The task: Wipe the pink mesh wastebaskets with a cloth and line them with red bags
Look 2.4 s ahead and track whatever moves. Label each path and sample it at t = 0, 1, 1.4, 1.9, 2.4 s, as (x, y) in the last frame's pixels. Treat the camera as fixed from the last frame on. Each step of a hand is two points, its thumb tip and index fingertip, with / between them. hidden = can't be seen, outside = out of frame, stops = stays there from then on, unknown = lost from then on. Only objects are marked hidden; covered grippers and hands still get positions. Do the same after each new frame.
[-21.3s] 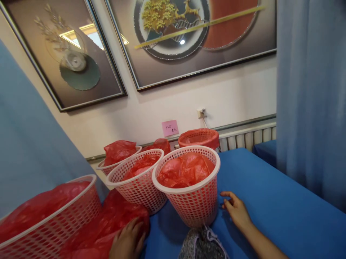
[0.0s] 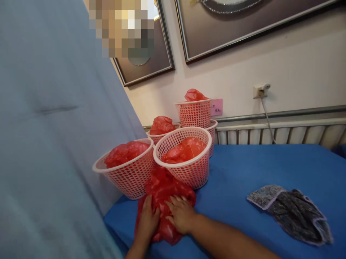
pile of red plastic bags: (165, 203) (157, 203) (161, 186) stops
gray cloth with purple trim: (291, 212) (291, 212) (278, 194) (278, 201) (278, 201)
right hand: (164, 221)/(164, 202) (239, 217)/(230, 216) (291, 203)/(279, 206) outside/(321, 147) unknown

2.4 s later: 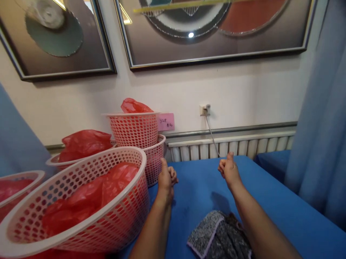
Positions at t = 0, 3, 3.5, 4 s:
pink mesh wastebasket: (84, 207) (176, 198) (202, 204) (193, 211)
crumpled red plastic bag: (89, 199) (169, 198) (197, 191) (191, 197)

